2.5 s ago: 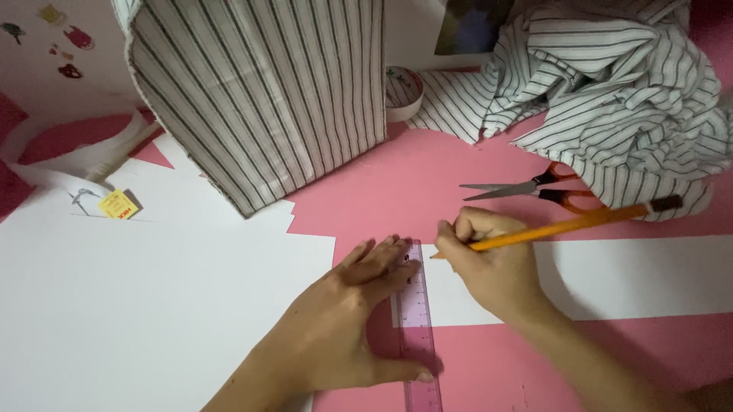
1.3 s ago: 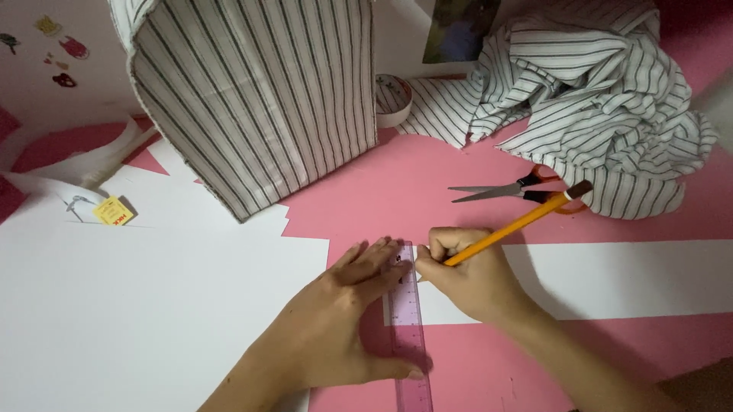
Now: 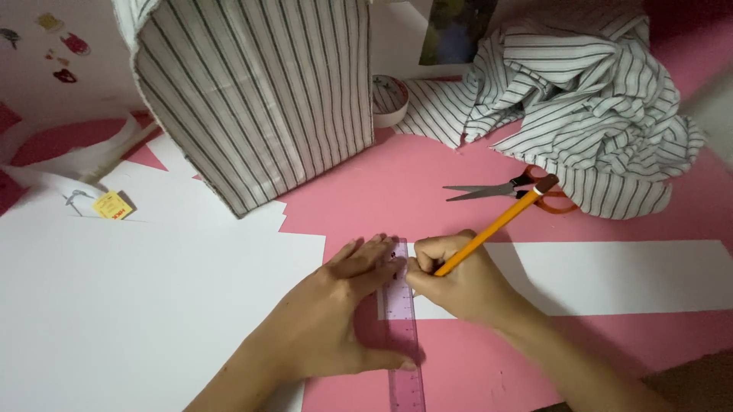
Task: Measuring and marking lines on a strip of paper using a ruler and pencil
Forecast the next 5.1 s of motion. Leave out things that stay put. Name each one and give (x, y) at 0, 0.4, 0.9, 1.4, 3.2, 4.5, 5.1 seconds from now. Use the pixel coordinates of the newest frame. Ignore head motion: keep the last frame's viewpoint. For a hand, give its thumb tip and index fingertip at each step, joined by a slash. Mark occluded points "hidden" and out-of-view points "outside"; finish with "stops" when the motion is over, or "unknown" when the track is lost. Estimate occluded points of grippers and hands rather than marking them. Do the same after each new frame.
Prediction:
translucent purple ruler: (402, 344) (395, 340) (381, 362) (342, 332) (303, 355) stops
orange pencil: (487, 232) (588, 232) (583, 321) (564, 316) outside (697, 338) (670, 319)
long white paper strip: (561, 279) (582, 274) (594, 293) (583, 295) (594, 298) (568, 292) (570, 294)
left hand: (415, 370)/(405, 253) (403, 385)/(400, 266) (398, 371)/(377, 252) (339, 265)/(331, 210) unknown
right hand: (409, 268)/(447, 278) (483, 185)/(467, 238) (515, 326)/(522, 284) (514, 256)/(519, 268) outside (643, 341)/(640, 273) (639, 344)/(635, 278)

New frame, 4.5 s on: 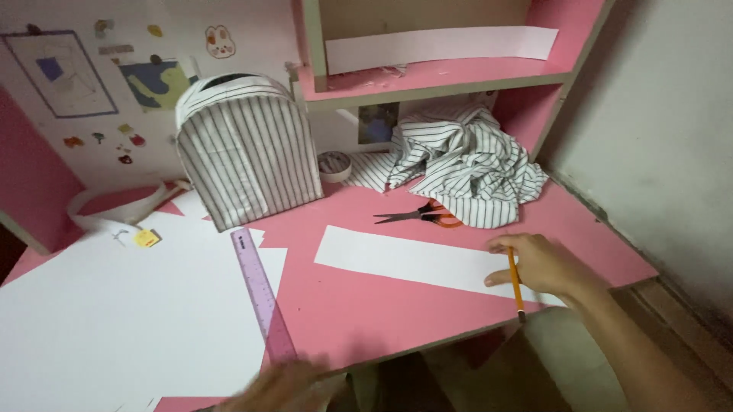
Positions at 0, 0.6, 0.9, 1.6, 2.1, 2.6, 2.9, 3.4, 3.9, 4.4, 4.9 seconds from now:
translucent purple ruler: (262, 296) (262, 296) (262, 296) (262, 296) (262, 296) (262, 296) (271, 313) (308, 309) (357, 284) (346, 283) (345, 269)
orange pencil: (515, 282) (508, 278) (513, 282) (574, 255) (478, 292) (418, 316) (403, 320) (375, 347) (405, 298) (384, 300) (395, 191)
long white paper strip: (442, 264) (450, 271) (459, 270) (536, 240) (463, 287) (414, 295) (394, 305) (364, 313) (362, 303) (350, 296) (344, 273)
left hand: (317, 391)/(339, 373) (498, 404)/(526, 340) (414, 345)/(400, 297) outside/(463, 394) (425, 377)/(415, 409) outside/(293, 403) outside/(311, 364) (304, 390)/(330, 366) (346, 387)/(385, 335) (346, 280)/(336, 218) (349, 266)/(335, 207)
right hand: (484, 286)/(485, 250) (491, 295)/(490, 257) (494, 295)/(499, 260) (549, 237)/(581, 232) (472, 280)/(481, 273) (414, 285)/(424, 278) (396, 294)/(410, 296) (363, 337)/(383, 324) (400, 278)/(390, 248) (369, 285)/(356, 258) (358, 190)/(359, 192)

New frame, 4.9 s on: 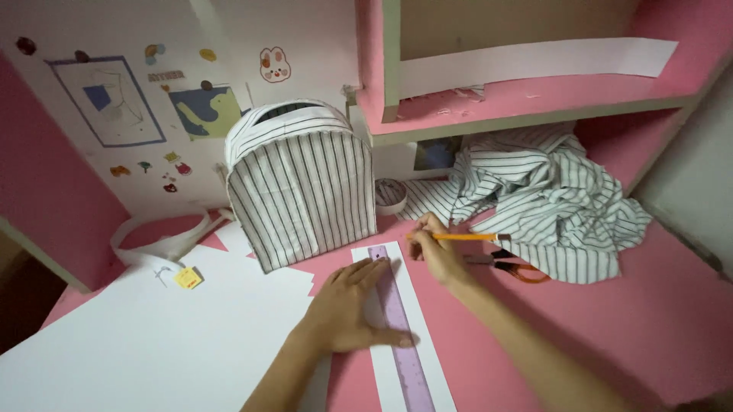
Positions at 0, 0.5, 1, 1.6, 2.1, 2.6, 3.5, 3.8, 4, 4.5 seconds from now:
translucent purple ruler: (400, 334) (396, 321) (395, 319) (395, 320) (395, 321) (396, 326) (399, 334) (397, 329) stops
orange pencil: (458, 237) (473, 250) (448, 250) (444, 250) (444, 251) (438, 268) (441, 255) (430, 240) stops
long white paper strip: (403, 349) (398, 333) (399, 334) (399, 336) (399, 338) (401, 346) (405, 354) (399, 348) stops
left hand: (412, 345)/(390, 258) (406, 336)/(380, 254) (406, 336)/(380, 256) (405, 336)/(381, 254) (405, 337)/(381, 255) (406, 341)/(380, 256) (407, 341)/(379, 256) (405, 341)/(378, 255) stops
right hand: (413, 232)/(414, 235) (419, 230)/(432, 242) (395, 242)/(406, 259) (393, 244)/(405, 257) (393, 244)/(407, 258) (391, 254)/(411, 267) (396, 256)/(411, 269) (389, 235)/(402, 251) (388, 234)/(398, 251) (385, 228)/(395, 244)

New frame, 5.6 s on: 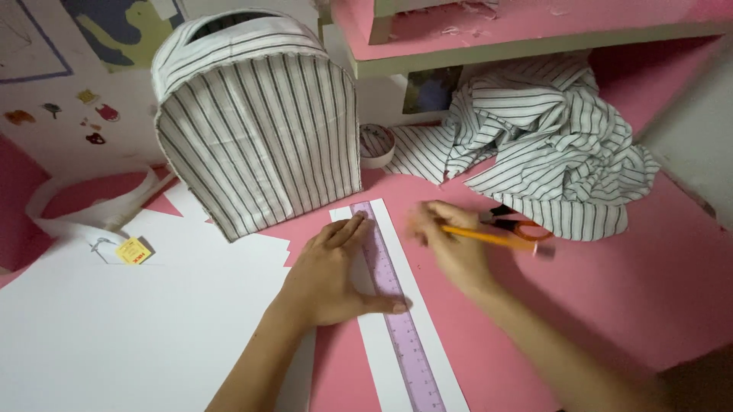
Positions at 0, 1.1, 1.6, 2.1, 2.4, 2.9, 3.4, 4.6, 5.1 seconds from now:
translucent purple ruler: (393, 304) (397, 316) (394, 317) (395, 321) (415, 325) (420, 322) (427, 304) (428, 290) (428, 291)
orange pencil: (483, 237) (418, 192) (416, 196) (417, 184) (414, 157) (453, 153) (516, 210) (482, 202) (481, 202)
long white paper strip: (400, 330) (405, 336) (402, 337) (414, 300) (415, 258) (411, 265) (423, 250) (416, 243) (416, 244)
left hand: (403, 313)/(367, 217) (409, 340)/(387, 231) (405, 342)/(386, 231) (407, 352)/(395, 241) (419, 367)/(425, 260) (428, 348)/(413, 240) (433, 323)/(419, 216) (438, 319)/(420, 214) (437, 318)/(419, 214)
right hand: (415, 212)/(406, 223) (405, 192)/(409, 191) (415, 186)/(412, 192) (415, 161)/(411, 168) (431, 134)/(419, 130) (424, 112)/(441, 123) (480, 168)/(465, 186) (427, 186)/(440, 205) (428, 187)/(440, 205)

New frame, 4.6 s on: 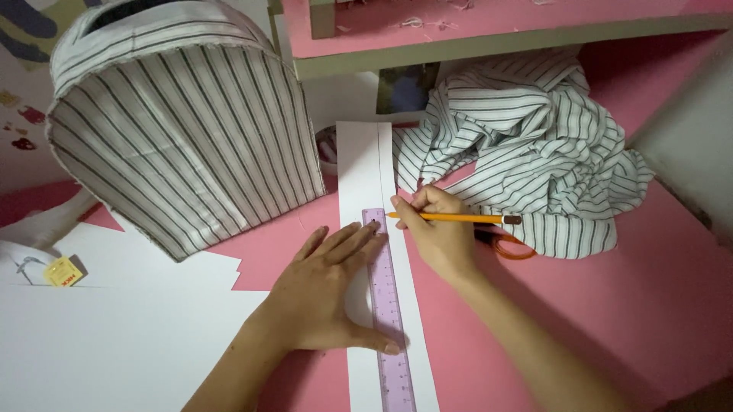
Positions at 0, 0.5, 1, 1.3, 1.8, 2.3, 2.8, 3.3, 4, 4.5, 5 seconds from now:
translucent purple ruler: (388, 320) (388, 321) (389, 322) (389, 322) (392, 330) (390, 338) (382, 335) (378, 353) (383, 367) stops
orange pencil: (454, 217) (453, 218) (449, 225) (445, 228) (476, 291) (470, 274) (465, 265) (410, 271) (478, 283) (476, 280) (470, 280)
long white paper strip: (377, 265) (377, 266) (377, 267) (378, 268) (378, 272) (377, 278) (371, 276) (373, 256) (367, 259) stops
left hand: (398, 355)/(383, 232) (397, 353)/(383, 232) (400, 353)/(384, 234) (399, 352)/(383, 234) (401, 353)/(385, 234) (399, 356)/(385, 236) (394, 355)/(371, 236) (391, 389)/(372, 291) (396, 410)/(386, 281) stops
right hand: (394, 199)/(408, 220) (394, 199)/(408, 220) (392, 203)/(404, 222) (391, 205)/(404, 225) (404, 265)/(433, 290) (406, 256)/(424, 286) (403, 217)/(410, 245) (396, 243)/(379, 219) (411, 242)/(406, 268) (398, 258)/(407, 281) (394, 257)/(402, 276)

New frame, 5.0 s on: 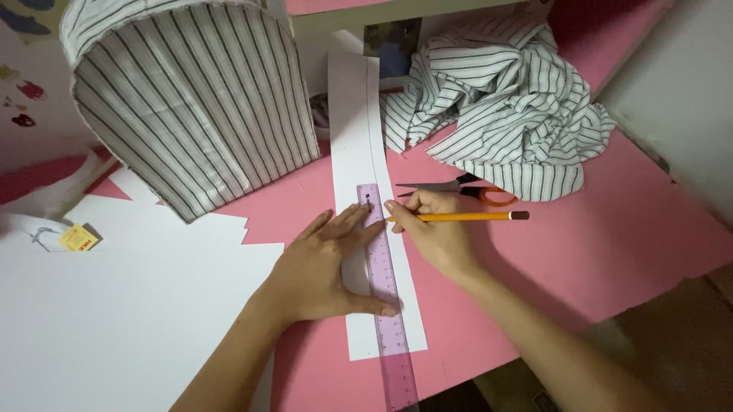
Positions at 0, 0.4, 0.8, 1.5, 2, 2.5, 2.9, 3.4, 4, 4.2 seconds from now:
translucent purple ruler: (384, 288) (385, 292) (385, 296) (388, 303) (385, 306) (355, 299) (364, 294) stops
orange pencil: (457, 217) (453, 224) (450, 235) (511, 336) (515, 341) (510, 342) (509, 248) (440, 199) stops
left hand: (398, 321)/(383, 224) (397, 321)/(383, 224) (399, 322)/(382, 224) (396, 318)/(384, 221) (392, 317)/(382, 222) (359, 315)/(358, 219) (376, 318)/(365, 223) (373, 314)/(365, 220) (374, 311)/(362, 221) (375, 301)/(363, 216)
right hand: (389, 203)/(397, 220) (390, 206)/(400, 225) (390, 215)/(401, 231) (415, 325)/(455, 342) (425, 314)/(432, 329) (415, 306)/(420, 321) (408, 232)/(419, 244) (371, 199)/(384, 216) stops

